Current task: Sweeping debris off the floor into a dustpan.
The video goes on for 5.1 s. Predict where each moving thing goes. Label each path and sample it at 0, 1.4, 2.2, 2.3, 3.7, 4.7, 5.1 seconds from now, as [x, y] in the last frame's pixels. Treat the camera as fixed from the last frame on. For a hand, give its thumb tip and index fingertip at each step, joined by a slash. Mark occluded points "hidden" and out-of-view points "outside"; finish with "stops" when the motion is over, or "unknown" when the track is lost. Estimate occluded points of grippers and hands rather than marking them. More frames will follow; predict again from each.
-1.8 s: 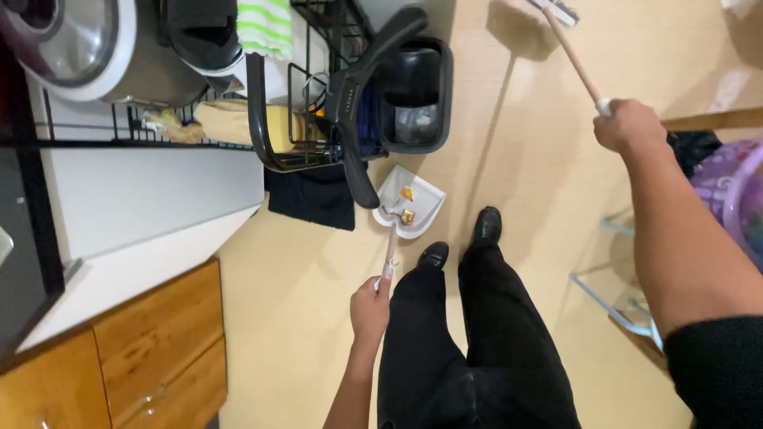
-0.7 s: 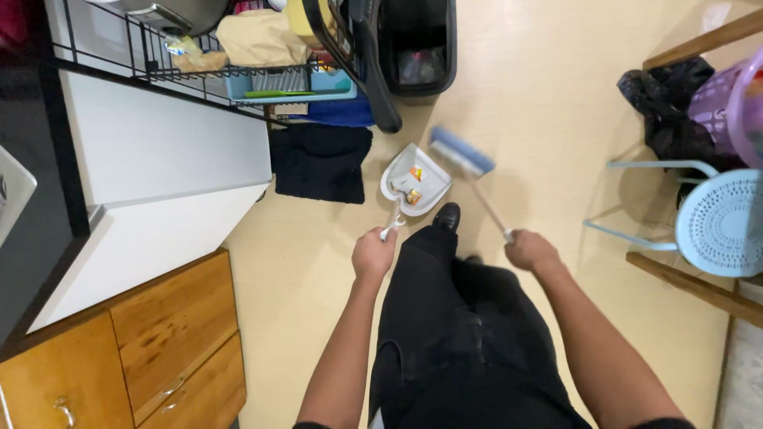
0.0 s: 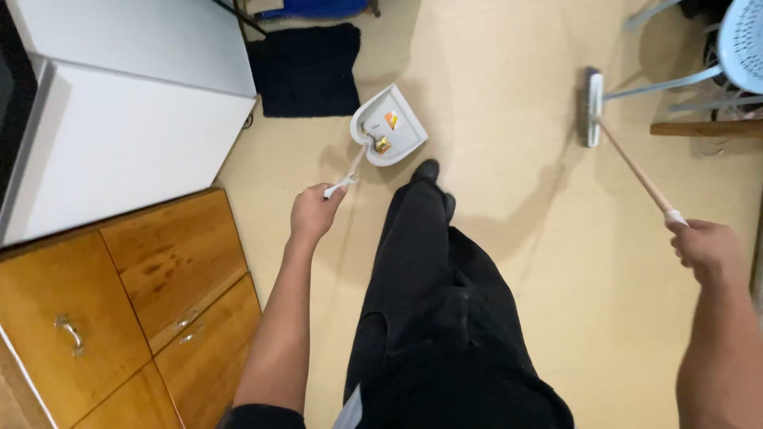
white long-handled dustpan: [387, 129] [331, 193] [344, 146] [343, 143] [335, 162] [293, 218] [258, 266]
broom with blue-gray bristles: [595, 110] [367, 157] [386, 93] [374, 70] [362, 128] [383, 106] [299, 242]
left hand: [342, 183]/[334, 189] [296, 226]/[293, 239] [342, 197]/[346, 213] [343, 203]/[348, 217] [345, 219]/[353, 234] [271, 280]/[279, 288] [251, 303]/[258, 314]
right hand: [668, 218]/[671, 222] [474, 255]/[484, 242] [487, 32]/[497, 26] [491, 21]/[493, 16] [509, 84]/[508, 71] [507, 185]/[515, 164] [365, 309]/[374, 299]

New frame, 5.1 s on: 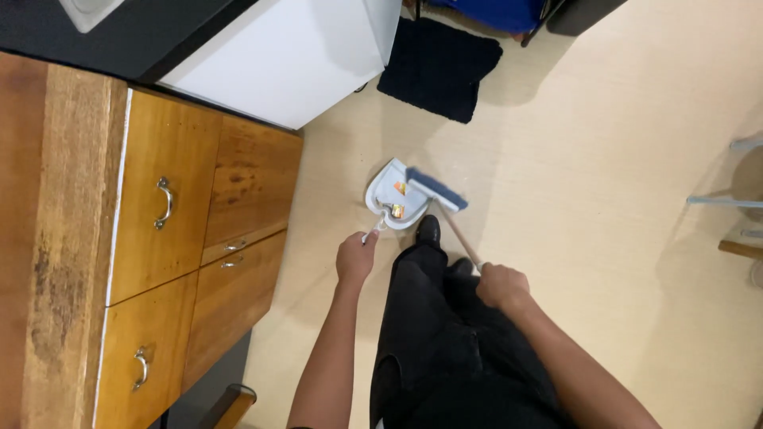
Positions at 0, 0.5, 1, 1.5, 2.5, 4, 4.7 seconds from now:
white long-handled dustpan: [396, 197] [383, 230] [363, 248] [328, 268] [260, 269] [229, 305] [224, 327]
broom with blue-gray bristles: [436, 192] [441, 219] [398, 197] [397, 199] [289, 217] [283, 177] [284, 198]
left hand: [375, 230]/[369, 246] [352, 271]/[348, 285] [352, 282]/[351, 296] [301, 311]/[304, 321] [249, 315]/[256, 330] [221, 359]/[236, 369] [216, 381]/[229, 392]
right hand: [487, 280]/[492, 275] [566, 296]/[567, 280] [466, 261]/[466, 252] [490, 283]/[499, 274] [362, 259]/[366, 250] [345, 209]/[352, 200] [364, 244]/[366, 230]

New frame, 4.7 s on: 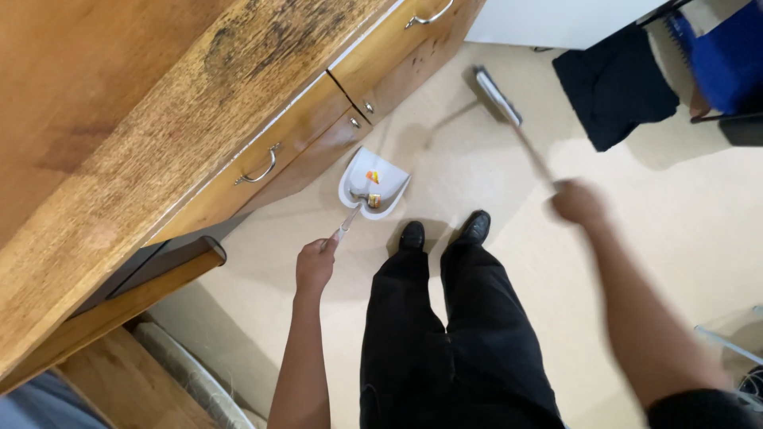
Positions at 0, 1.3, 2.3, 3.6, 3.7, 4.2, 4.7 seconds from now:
white long-handled dustpan: [372, 186] [475, 111] [384, 134] [359, 206] [361, 216] [350, 260] [311, 273]
broom with blue-gray bristles: [500, 99] [616, 76] [535, 74] [379, 189] [406, 184] [426, 233] [483, 211]
left hand: [335, 236]/[334, 255] [457, 154]/[445, 175] [346, 193]/[345, 209] [300, 255]/[297, 263] [298, 274]/[295, 280] [292, 308]/[287, 317] [244, 327]/[243, 331]
right hand: [559, 199]/[561, 187] [728, 174]/[731, 176] [595, 153]/[589, 148] [477, 276]/[477, 259] [524, 285]/[531, 267] [437, 334]/[441, 322] [518, 315]/[532, 310]

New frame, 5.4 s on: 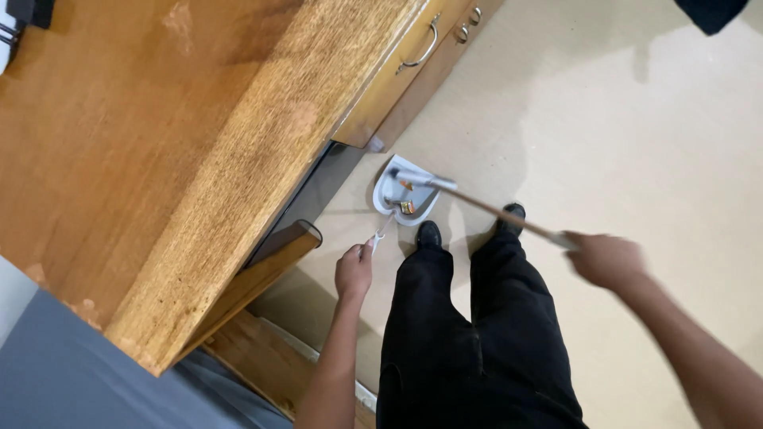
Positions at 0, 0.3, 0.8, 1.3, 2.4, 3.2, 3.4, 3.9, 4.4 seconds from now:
white long-handled dustpan: [403, 195] [394, 205] [373, 207] [356, 222] [359, 311] [314, 361] [297, 361] [280, 358] [280, 357]
broom with blue-gray bristles: [424, 181] [538, 133] [437, 185] [388, 197] [397, 281] [356, 303] [397, 248] [292, 343] [278, 341]
left hand: [370, 243]/[367, 252] [360, 255]/[357, 264] [333, 269]/[334, 275] [322, 272]/[323, 282] [346, 354]/[345, 361] [304, 406]/[307, 408] [283, 416]/[286, 418] [267, 408]/[270, 407] [271, 408]/[277, 412]
right hand: [569, 257]/[565, 239] [596, 259]/[608, 250] [584, 243]/[586, 236] [456, 265]/[458, 257] [522, 323]/[524, 311] [479, 323]/[481, 313] [488, 292]/[487, 285] [377, 345]/[385, 326] [350, 366]/[353, 353]

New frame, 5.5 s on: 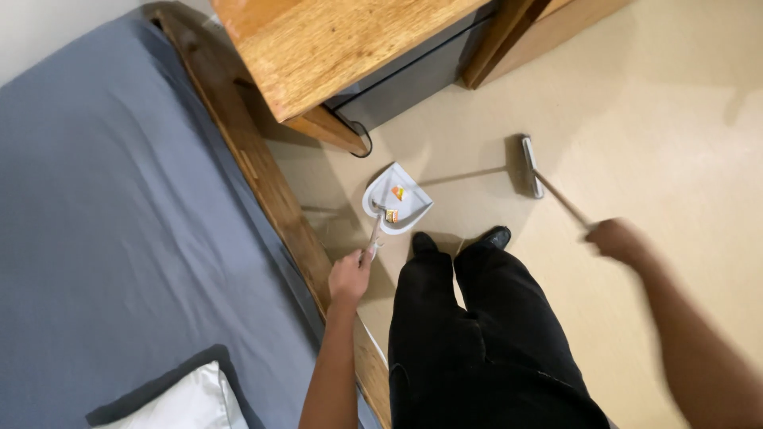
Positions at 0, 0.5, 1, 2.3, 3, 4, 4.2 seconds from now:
white long-handled dustpan: [396, 201] [425, 200] [522, 160] outside outside outside outside
broom with blue-gray bristles: [531, 167] [462, 196] [711, 80] outside outside outside outside
left hand: [370, 249]/[363, 259] [404, 238]/[395, 249] [480, 193]/[470, 205] [722, 39]/[691, 59] outside/[762, 19] outside outside
right hand: [590, 247]/[584, 238] [615, 276]/[617, 268] outside outside outside outside outside

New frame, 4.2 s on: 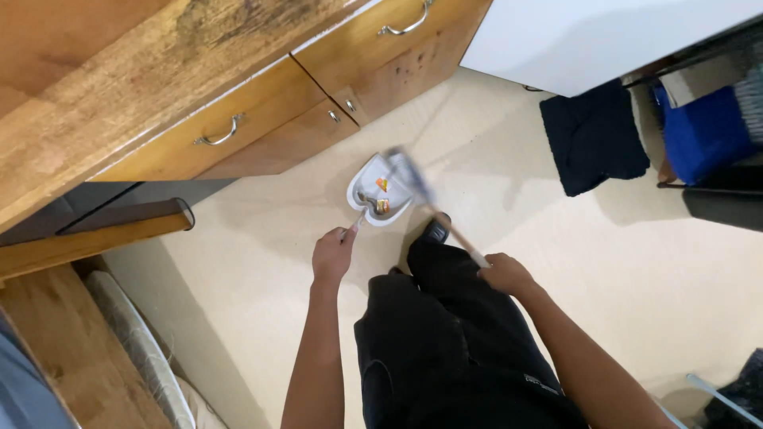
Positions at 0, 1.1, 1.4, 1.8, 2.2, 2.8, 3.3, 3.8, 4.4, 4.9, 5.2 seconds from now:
white long-handled dustpan: [379, 192] [459, 286] [483, 291] [496, 297] [479, 310] [435, 337] [414, 336] [415, 334] [431, 356] [405, 382] [349, 384]
broom with blue-gray bristles: [412, 179] [611, 212] [503, 246] [576, 219] [480, 277] [533, 273] [497, 289] [437, 311] [502, 267] [459, 304] [479, 272]
left hand: [355, 228]/[351, 241] [438, 330]/[428, 337] [465, 339]/[456, 346] [466, 352]/[458, 356] [465, 353]/[459, 358] [425, 367]/[408, 354] [400, 369]/[388, 358] [402, 358]/[393, 349] [416, 389]/[408, 379] [376, 410]/[371, 400] [340, 413]/[331, 401]
right hand: [486, 270]/[492, 266] [653, 319]/[662, 320] [573, 343]/[575, 336] [699, 323]/[701, 312] [585, 349]/[584, 339] [560, 353]/[566, 348] [615, 343]/[620, 348] [531, 350]/[538, 345] [568, 334]/[568, 330] [655, 354]/[655, 344] [541, 347]/[534, 341]

